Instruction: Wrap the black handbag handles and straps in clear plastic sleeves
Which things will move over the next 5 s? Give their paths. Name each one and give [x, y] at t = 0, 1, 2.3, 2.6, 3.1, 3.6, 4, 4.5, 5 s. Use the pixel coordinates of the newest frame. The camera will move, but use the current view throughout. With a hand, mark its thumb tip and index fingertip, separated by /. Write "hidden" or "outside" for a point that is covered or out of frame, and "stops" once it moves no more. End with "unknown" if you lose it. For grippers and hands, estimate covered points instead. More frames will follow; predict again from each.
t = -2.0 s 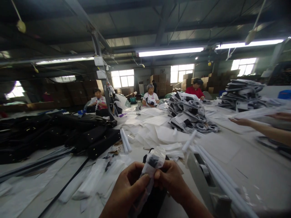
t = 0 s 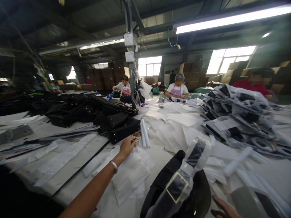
black handbag with buckled handle: [178, 191] [172, 191] outside stops
paper hang tags on a string: [135, 143] [137, 129] hidden hidden outside outside outside outside outside
left hand: [138, 140]/[138, 139] [145, 112]/[143, 114] [236, 176]/[215, 170] [263, 204]/[238, 201] outside [249, 216]/outside [233, 198]/[219, 191] [233, 186]/[222, 188] [250, 211]/[231, 184]

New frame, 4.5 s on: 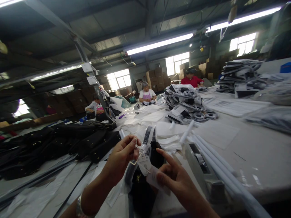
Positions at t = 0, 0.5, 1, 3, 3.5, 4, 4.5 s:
paper hang tags on a string: [152, 172] [156, 172] [165, 163] [164, 164] [169, 163] [164, 169] [165, 166]
left hand: [138, 138]/[139, 143] [142, 144]/[145, 139] [157, 166]/[159, 160] [152, 158]/[155, 159] [156, 159]/[157, 156] [158, 150]/[157, 149] [160, 159]/[161, 156]
right hand: [157, 172]/[157, 150] [158, 167]/[156, 155] [172, 155]/[168, 146] [186, 151]/[184, 143] [186, 157]/[181, 149] [167, 173]/[168, 159] [166, 169]/[163, 164]

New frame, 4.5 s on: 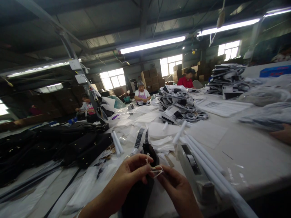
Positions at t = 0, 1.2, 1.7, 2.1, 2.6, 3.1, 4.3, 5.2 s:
paper hang tags on a string: [156, 173] [151, 166] [149, 165] [153, 177] [153, 181] [155, 185] [151, 206] [130, 202]
left hand: [151, 166]/[152, 162] [141, 147]/[140, 157] [138, 143]/[138, 144] [142, 144]/[145, 147] [142, 143]/[144, 145] [150, 148]/[152, 152] [118, 168]/[121, 169] [100, 175]/[104, 169]
right hand: [157, 175]/[155, 169] [172, 170]/[174, 173] [169, 178]/[171, 181] [167, 189]/[160, 169] [155, 182]/[157, 180] [153, 178]/[156, 163] [137, 177]/[138, 184] [134, 183]/[131, 184]

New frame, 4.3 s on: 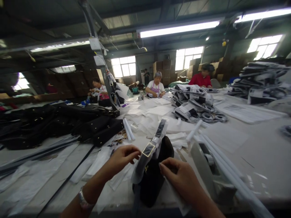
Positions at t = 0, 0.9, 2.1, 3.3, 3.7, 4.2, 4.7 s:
paper hang tags on a string: [176, 194] [158, 186] [150, 166] [142, 166] [142, 168] [130, 187] [138, 214]
left hand: [141, 153]/[142, 154] [125, 156]/[127, 151] [129, 160]/[131, 147] [139, 175]/[144, 154] [136, 171]/[128, 151] [126, 184]/[122, 178] [131, 208]/[131, 202]
right hand: [160, 165]/[160, 171] [163, 170]/[156, 170] [153, 167]/[158, 158] [140, 171]/[138, 165] [146, 169]/[148, 157] [150, 164]/[139, 160] [149, 167]/[137, 165]

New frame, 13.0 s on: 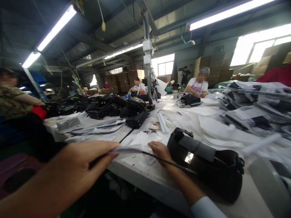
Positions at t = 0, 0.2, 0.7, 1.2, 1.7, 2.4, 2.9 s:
black handbag with buckled handle: [206, 165] [206, 165] [206, 165] [206, 165] [206, 165] [206, 165] [188, 159]
long black strap in plastic sleeve: hidden [135, 161] [170, 185] [187, 186] [211, 200] [225, 201] [194, 156]
right hand: [154, 147]/[149, 142] [159, 161]/[157, 148] [205, 164]/[198, 162] [234, 168]/[231, 161] [290, 190]/[280, 184] [287, 196]/[275, 187] [246, 169]/[245, 159]

